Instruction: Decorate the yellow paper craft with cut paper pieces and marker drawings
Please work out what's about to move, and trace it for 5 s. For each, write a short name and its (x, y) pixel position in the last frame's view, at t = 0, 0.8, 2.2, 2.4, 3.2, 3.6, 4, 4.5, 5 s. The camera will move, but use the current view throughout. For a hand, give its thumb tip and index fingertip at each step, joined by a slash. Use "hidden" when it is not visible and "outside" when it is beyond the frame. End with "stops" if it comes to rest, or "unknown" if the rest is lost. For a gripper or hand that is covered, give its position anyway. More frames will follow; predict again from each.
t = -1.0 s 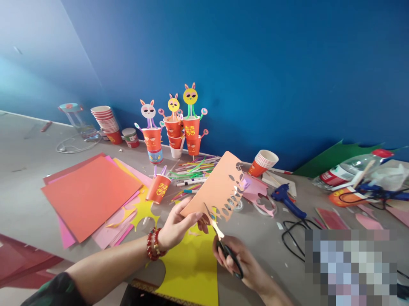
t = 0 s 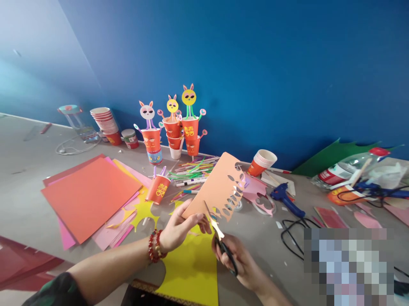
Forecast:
peach paper sheet with cutouts: (217, 189) (221, 186) (268, 245) (263, 241) (259, 238) stops
black-handled scissors: (220, 239) (263, 267) outside outside (233, 213) (215, 224) (212, 227) stops
small blue and peach paper ear: hidden hidden hidden hidden (216, 217) (206, 204) stops
left hand: (202, 213)/(204, 215) (202, 208)/(202, 211) (236, 237)/(234, 237) (237, 234)/(234, 233) (216, 215)/(211, 218) (204, 200)/(200, 204) stops
right hand: (219, 249)/(223, 258) (248, 286)/(247, 277) (348, 282)/(359, 289) (366, 285)/(381, 295) (220, 218)/(219, 218) (212, 228)/(211, 244) (211, 231)/(206, 244) stops

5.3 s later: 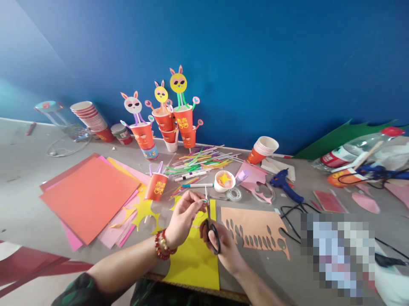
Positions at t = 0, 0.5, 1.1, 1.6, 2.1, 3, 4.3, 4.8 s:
black-handled scissors: (210, 223) (210, 223) (231, 211) (243, 210) (218, 222) (215, 217) (223, 220) (215, 228)
small blue and peach paper ear: (204, 201) (205, 202) (213, 216) (201, 209) hidden hidden hidden hidden
left hand: (202, 199)/(200, 205) (203, 201)/(202, 207) (216, 216)/(209, 219) (198, 204)/(199, 207) (194, 217)/(194, 216) (193, 217)/(195, 220) (210, 211)/(205, 216) (206, 204)/(205, 210)
right hand: (208, 229)/(205, 240) (208, 229)/(205, 240) (216, 220)/(218, 221) (227, 212)/(229, 217) (214, 225)/(216, 229) (218, 225)/(216, 223) (219, 231)/(215, 236) (217, 242)/(208, 243)

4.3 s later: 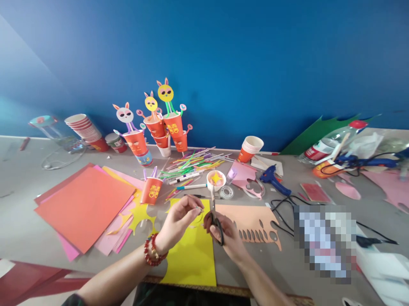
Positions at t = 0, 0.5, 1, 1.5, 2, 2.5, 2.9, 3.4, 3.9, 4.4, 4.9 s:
black-handled scissors: (213, 216) (206, 223) (204, 222) (208, 220) (222, 212) (216, 216) (207, 222) stops
small blue and peach paper ear: (199, 209) (200, 203) (199, 203) (199, 204) (208, 219) (205, 217) (199, 208) stops
left hand: (200, 207)/(196, 213) (197, 201)/(196, 207) (196, 202)/(195, 207) (196, 201)/(194, 206) (207, 219)/(204, 221) (206, 212)/(202, 215) (201, 206)/(197, 208) stops
right hand: (209, 225)/(208, 232) (206, 235)/(201, 239) (205, 234)/(202, 239) (205, 228)/(206, 235) (209, 220)/(212, 224) (205, 223)/(211, 227) (205, 229)/(206, 234) (205, 236)/(205, 236) (204, 234)/(207, 236) (205, 234)/(208, 236) (204, 233)/(211, 236)

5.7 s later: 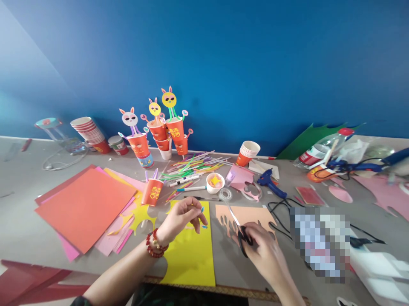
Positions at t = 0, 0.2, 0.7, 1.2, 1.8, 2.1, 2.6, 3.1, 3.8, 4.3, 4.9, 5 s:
black-handled scissors: (240, 230) (236, 232) (233, 231) hidden hidden hidden hidden (239, 240) stops
small blue and peach paper ear: (202, 209) (202, 211) (203, 226) (204, 240) stops
round yellow paper face: hidden hidden (196, 216) (196, 216) (197, 215) (202, 218) (206, 208) (195, 211) hidden hidden hidden hidden
white and purple glue stick: (230, 177) (230, 177) (230, 177) (230, 177) (230, 177) (230, 177) (230, 177) (233, 176) (229, 207) (220, 235) (230, 215) (229, 218)
purple glue stick cap: hidden hidden hidden hidden hidden hidden hidden hidden (223, 196) (207, 233) (188, 191) (188, 191)
left hand: (202, 208)/(200, 209) (201, 210)/(200, 211) (195, 234)/(201, 239) (196, 222)/(198, 218) (193, 219)/(197, 211) (201, 219)/(200, 213) (206, 209)/(206, 202) (197, 203)/(210, 200) (202, 210)/(216, 206) (206, 255)/(200, 242) (194, 198)/(193, 195) (194, 196)/(193, 193)
right hand: (238, 234)/(244, 242) (242, 238)/(246, 237) (243, 240)/(247, 240) (217, 235)/(217, 235) (218, 225)/(219, 226) (209, 223)/(211, 226) (213, 215)/(216, 224) (234, 183)/(239, 179) (228, 204)/(223, 204) (211, 244)/(220, 240) (228, 215)/(225, 210) (227, 217)/(223, 214)

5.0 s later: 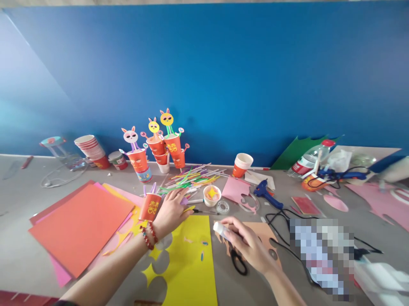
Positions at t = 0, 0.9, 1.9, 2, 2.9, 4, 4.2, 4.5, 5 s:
round yellow paper face: hidden (198, 226) (201, 231) (201, 233) hidden hidden (204, 234) (205, 234) (201, 233)
white and purple glue stick: (227, 232) (228, 227) (225, 245) (222, 246) (216, 246) (216, 244) (221, 238) (223, 237) (220, 241)
left hand: (192, 210)/(190, 207) (203, 228)/(204, 230) (204, 235)/(211, 228) (203, 235)/(212, 229) (206, 237)/(207, 245) (206, 235)/(210, 239) (206, 235)/(208, 241) (207, 236)/(209, 240) (207, 236)/(207, 243)
right hand: (224, 230)/(220, 228) (228, 232)/(227, 218) (221, 246)/(219, 241) (218, 247)/(217, 242) (213, 244)/(211, 242) (212, 241)/(211, 240) (213, 238)/(213, 239) stops

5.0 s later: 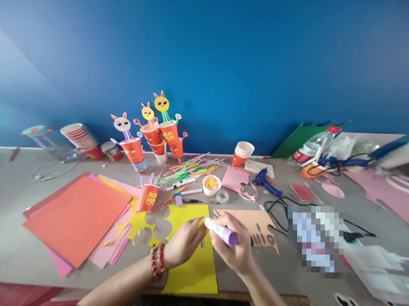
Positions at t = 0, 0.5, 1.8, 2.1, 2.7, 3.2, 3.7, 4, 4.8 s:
round yellow paper face: (201, 224) (203, 223) (204, 224) (204, 226) (206, 230) (206, 230) (202, 225) stops
white and purple glue stick: (220, 232) (224, 232) (227, 231) (231, 225) (232, 228) (230, 238) (239, 232) (234, 230) (225, 235)
left hand: (207, 226)/(207, 233) (206, 226)/(208, 233) (205, 228)/(213, 221) (200, 230)/(212, 221) (202, 226)/(210, 220) (202, 226)/(209, 219) (203, 227)/(212, 224) (208, 228)/(208, 240) (208, 226)/(204, 239)
right hand: (216, 229)/(217, 231) (218, 228)/(219, 230) (221, 230)/(222, 231) (225, 224)/(228, 225) (227, 227)/(226, 226) (224, 236)/(222, 233) (230, 229)/(231, 226) (226, 227)/(226, 224) (219, 232)/(217, 227)

